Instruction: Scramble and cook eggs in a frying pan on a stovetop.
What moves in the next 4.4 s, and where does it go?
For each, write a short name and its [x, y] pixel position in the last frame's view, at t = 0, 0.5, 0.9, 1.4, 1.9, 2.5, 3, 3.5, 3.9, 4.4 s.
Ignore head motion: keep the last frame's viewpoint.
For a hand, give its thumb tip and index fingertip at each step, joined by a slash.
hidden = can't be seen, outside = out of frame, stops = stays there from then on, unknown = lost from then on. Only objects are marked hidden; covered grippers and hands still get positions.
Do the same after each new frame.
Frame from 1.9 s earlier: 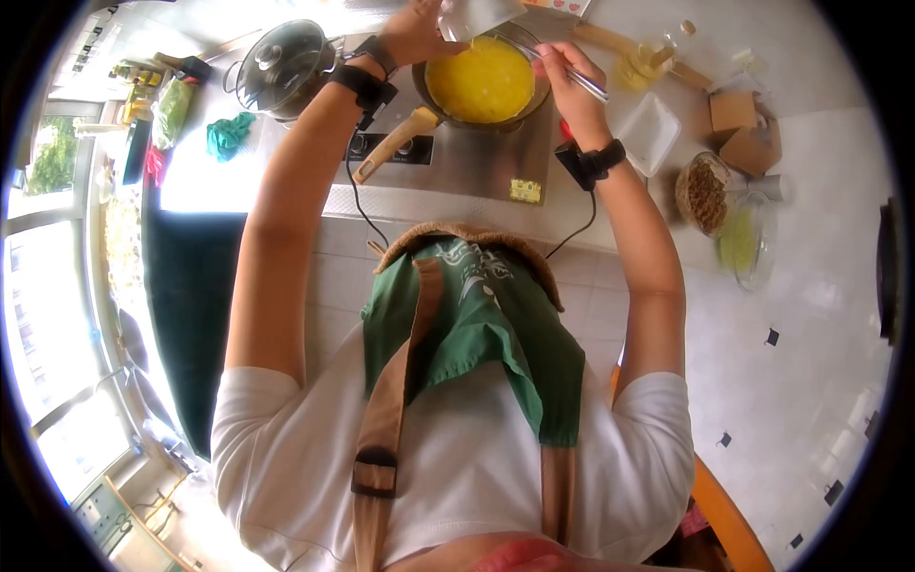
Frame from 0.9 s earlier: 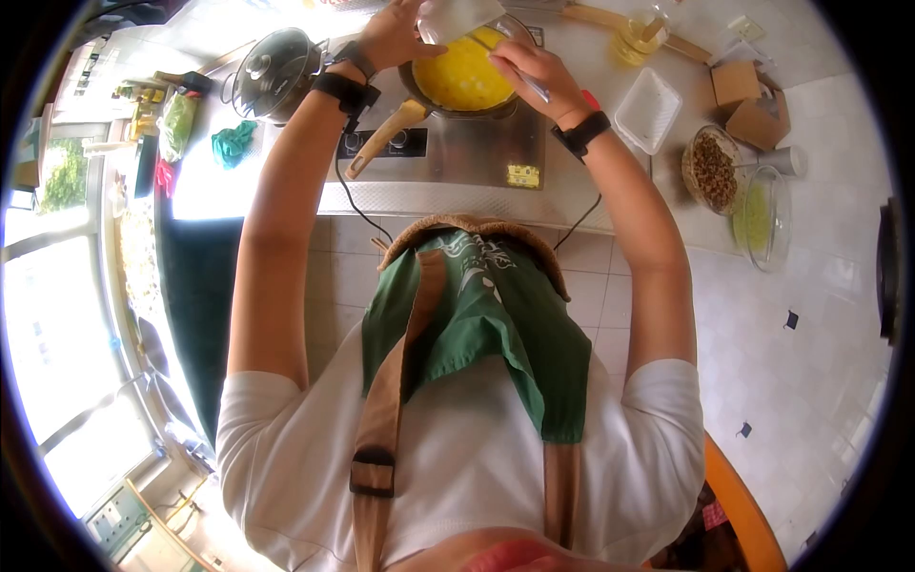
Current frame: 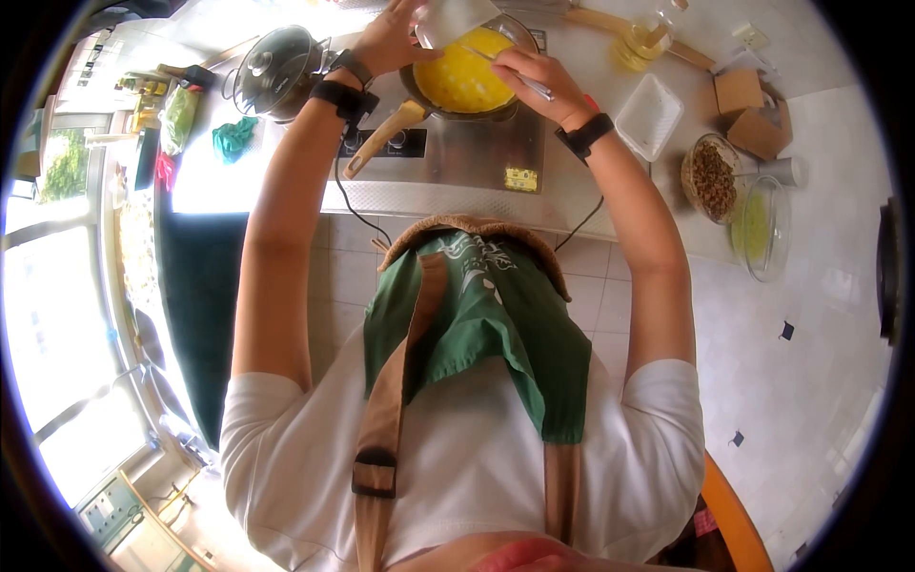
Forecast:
small white bowl: [455, 19] [445, 15] [447, 25] [599, 96] [611, 77] [598, 72] stops
pair of metal chopsticks: [510, 70] [517, 61] [539, 78] [619, 135] [634, 95] [604, 78] stops
red spatula: [590, 104] [590, 104] [590, 104] [590, 104] [590, 104] [590, 104] [590, 104] [582, 135] [531, 135] [468, 85]
left hand: [437, 52]/outside [438, 38]/[411, 4] [439, 42]/[435, 30] [589, 101]/[569, 83] [599, 89]/[593, 72] [591, 87]/[575, 81] [481, 169]/[486, 175] [325, 175]/[324, 169] [343, 189]/[351, 186] [348, 232]/[351, 228]
right hand: [497, 68]/[501, 62] [511, 49]/[506, 56] [527, 69]/[533, 61] [614, 149]/[616, 134] [629, 109]/[628, 101] [606, 95]/[593, 76] [623, 162]/[622, 139] [599, 186]/[607, 168] [559, 226]/[576, 207] [538, 185]/[554, 159]

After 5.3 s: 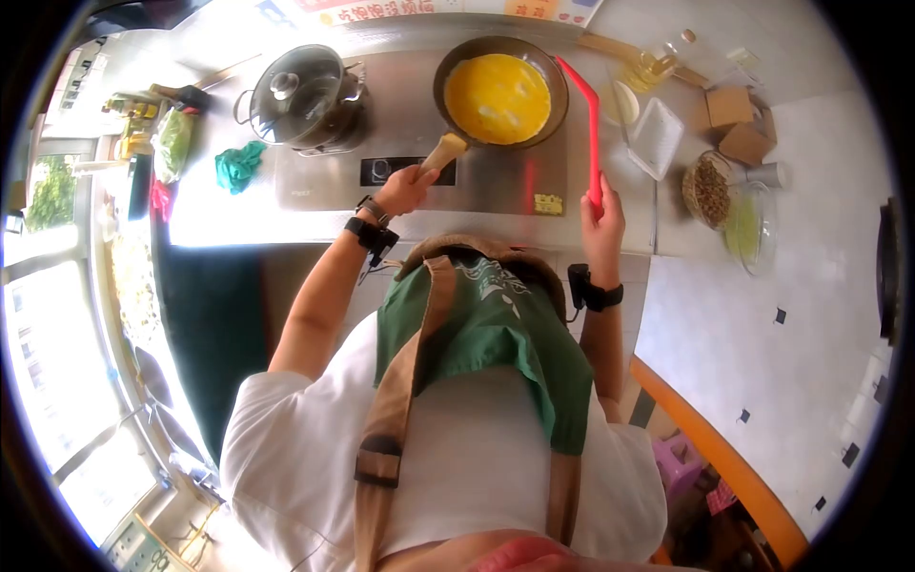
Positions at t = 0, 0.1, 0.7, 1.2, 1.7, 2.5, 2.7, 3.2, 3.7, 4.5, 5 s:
red spatula: [593, 122] [600, 119] [555, 94] [486, 72] [470, 76] [480, 123] [486, 126] [505, 92] [500, 131] [521, 114] [521, 124]
left hand: [438, 168]/[429, 182] [437, 169]/[428, 183] [437, 170]/[433, 185] [445, 181]/[448, 183] [447, 180]/[449, 183] [450, 181]/[452, 186] [451, 181]/[452, 187] [452, 181]/[452, 189] [452, 181]/[452, 189] [448, 174]/[443, 186] [449, 182]/[440, 189]
right hand: [587, 192]/[602, 167] [590, 191]/[606, 167] [574, 153]/[579, 120] [518, 112]/[521, 93] [506, 110]/[512, 102] [527, 171]/[530, 157] [536, 173]/[534, 152] [541, 127]/[543, 118] [545, 175]/[547, 162] [559, 157]/[561, 139] [558, 176]/[560, 153]

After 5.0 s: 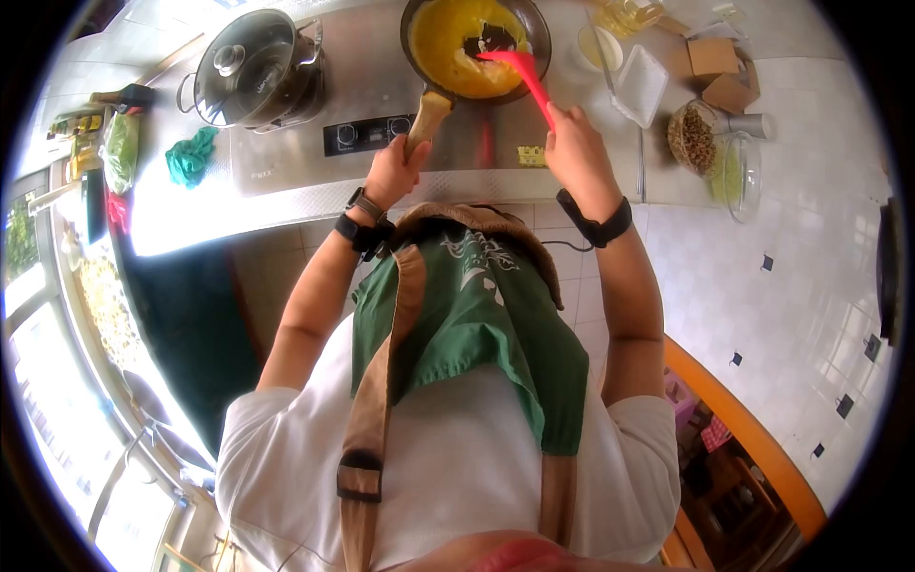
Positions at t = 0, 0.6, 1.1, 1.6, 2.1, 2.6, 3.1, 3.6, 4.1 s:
red spatula: [529, 77] [523, 82] [533, 51] [530, 52] [502, 13] [454, 26] [468, 69] [528, 51] [508, 29]
right hand: [554, 130]/[554, 105] [548, 136]/[547, 106] [554, 109]/[556, 76] [550, 105]/[552, 75] [518, 51]/[520, 38] [473, 56]/[479, 51] [518, 104]/[510, 92] [572, 90]/[559, 66] [538, 66]/[530, 42]

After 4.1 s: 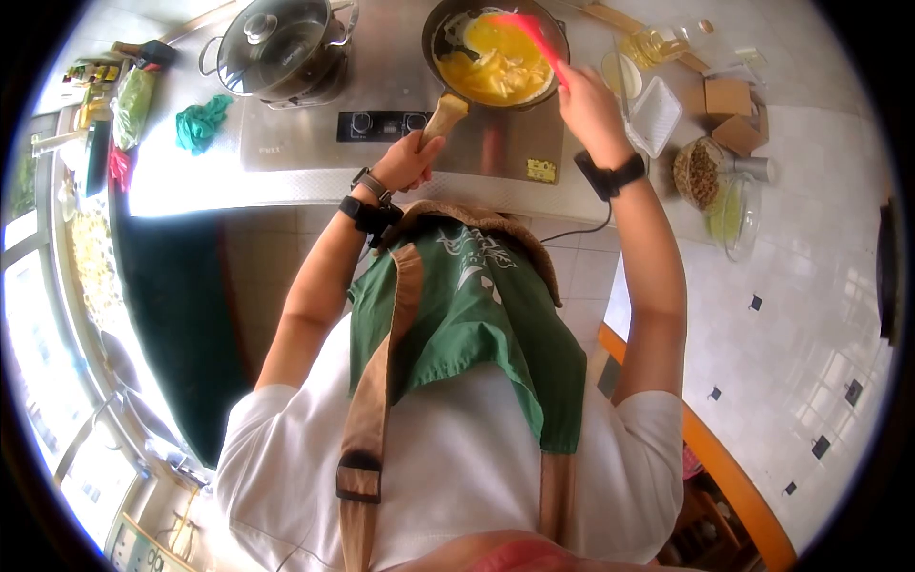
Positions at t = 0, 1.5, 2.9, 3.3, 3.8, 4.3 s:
red spatula: [540, 43] [572, 67] hidden hidden [568, 80] [565, 53]
right hand: [564, 83]/[560, 59] [604, 119]/[600, 92] unknown

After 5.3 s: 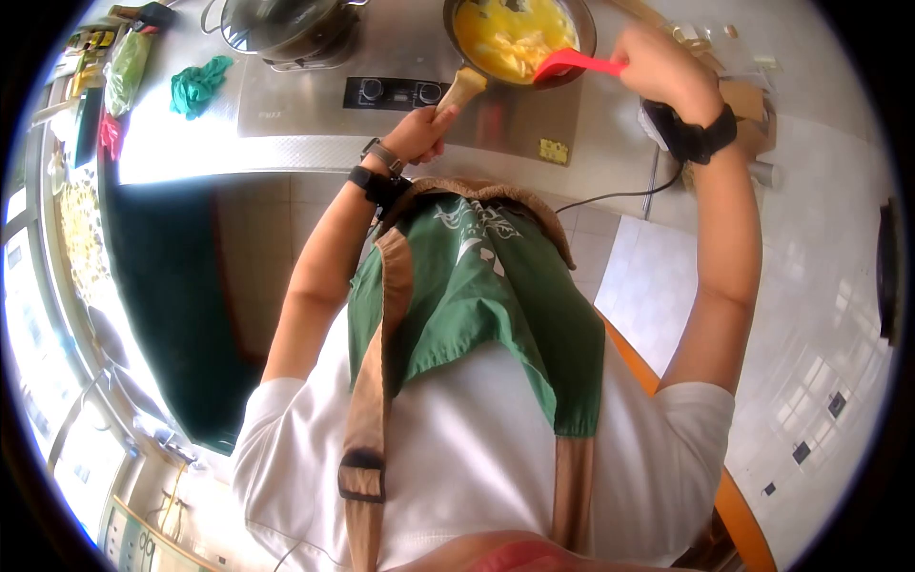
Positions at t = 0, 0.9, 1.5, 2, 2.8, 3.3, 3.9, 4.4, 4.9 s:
red spatula: [583, 61] [561, 30] [582, 55] [584, 20] [520, 18] [584, 59] [630, 56] [621, 31] outside
frying pan with wooden handle: [518, 34] [525, 35] [525, 31] [524, 29] [521, 27] [525, 29] [555, 19] [539, 17] [527, 17]
left hand: [456, 102]/[442, 129] [460, 100]/[442, 127] [459, 100]/[440, 128] [458, 99]/[440, 125] [458, 100]/[443, 123] [458, 100]/[444, 123] [465, 89]/[454, 113] [468, 80]/[451, 103] [464, 93]/[456, 109]
right hand: [629, 65]/[624, 60] [593, 63]/[588, 47] [616, 92]/[610, 75] [613, 55]/[607, 41] [555, 54]/[549, 43] [634, 108]/[617, 83] [641, 122]/[651, 93] [637, 75]/[636, 57] [550, 14]/[551, 21]

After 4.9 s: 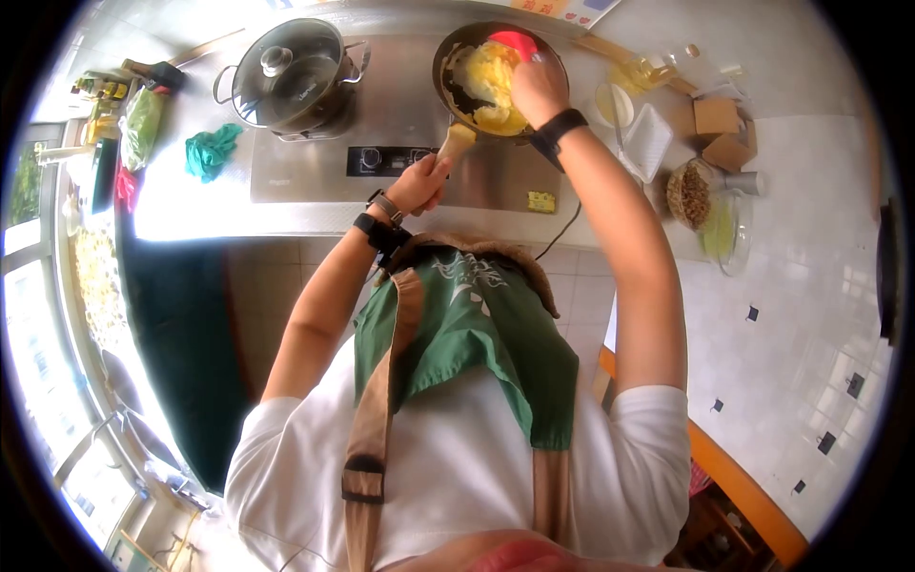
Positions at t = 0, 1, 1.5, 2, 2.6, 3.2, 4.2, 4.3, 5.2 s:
red spatula: [522, 49] [537, 114] [518, 101] [531, 65] [526, 110] [494, 63] [527, 113] [500, 92] [495, 71]
right hand: [519, 75]/[521, 80] [582, 148]/[568, 127] [563, 132]/[549, 114] [552, 101]/[548, 81] [570, 140]/[557, 125] [527, 97]/[524, 92] [578, 133]/[552, 119] [559, 116]/[535, 103] [529, 108]/[528, 104]

